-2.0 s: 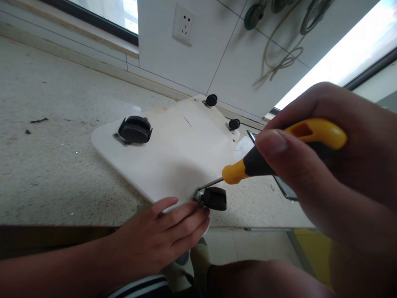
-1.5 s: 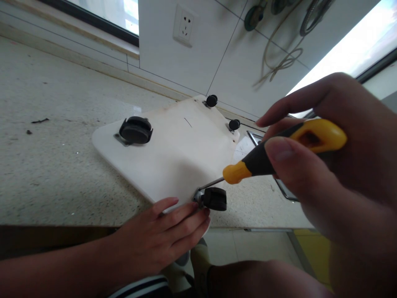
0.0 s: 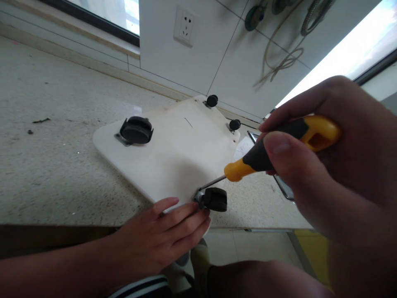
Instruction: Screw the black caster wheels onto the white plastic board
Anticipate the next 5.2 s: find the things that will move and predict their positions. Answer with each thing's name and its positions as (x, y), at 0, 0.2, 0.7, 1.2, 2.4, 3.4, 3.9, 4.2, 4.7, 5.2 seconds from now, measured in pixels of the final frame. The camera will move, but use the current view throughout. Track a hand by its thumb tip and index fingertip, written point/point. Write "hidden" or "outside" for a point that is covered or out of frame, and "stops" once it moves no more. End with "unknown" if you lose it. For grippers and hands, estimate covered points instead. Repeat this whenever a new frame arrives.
right hand: (262, 145)/(264, 133) (266, 152)/(263, 137) (275, 155)/(264, 134) (261, 141)/(270, 132) (267, 128)/(278, 127) (268, 136)/(272, 133) (255, 142)/(270, 137) (274, 152)/(261, 119) (267, 136)/(276, 128) (274, 140)/(280, 117)

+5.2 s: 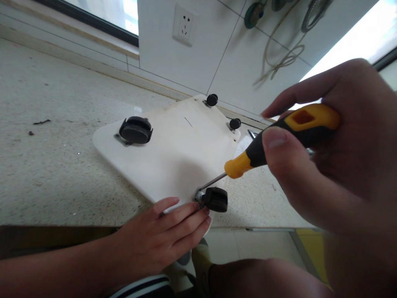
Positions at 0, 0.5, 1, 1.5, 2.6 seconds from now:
right hand: (272, 139)/(277, 115) (267, 139)/(277, 128) (271, 131)/(281, 128) (275, 131)/(285, 126) (284, 136)/(290, 115)

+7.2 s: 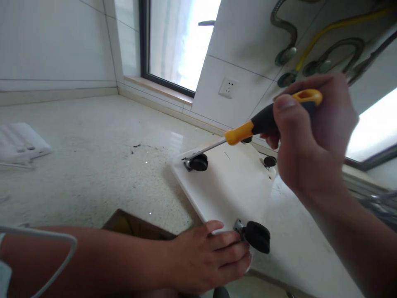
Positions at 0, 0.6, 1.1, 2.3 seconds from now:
yellow and black screwdriver: (260, 123) (149, 114) (151, 125) hidden
small dark screw: (184, 159) (131, 128) (134, 139) hidden
left hand: (230, 271)/(250, 261) (230, 267)/(244, 262) (229, 266)/(244, 262) outside/(310, 251)
right hand: (279, 103)/(278, 103) (146, 115)/(156, 110) (149, 128)/(153, 120) unknown

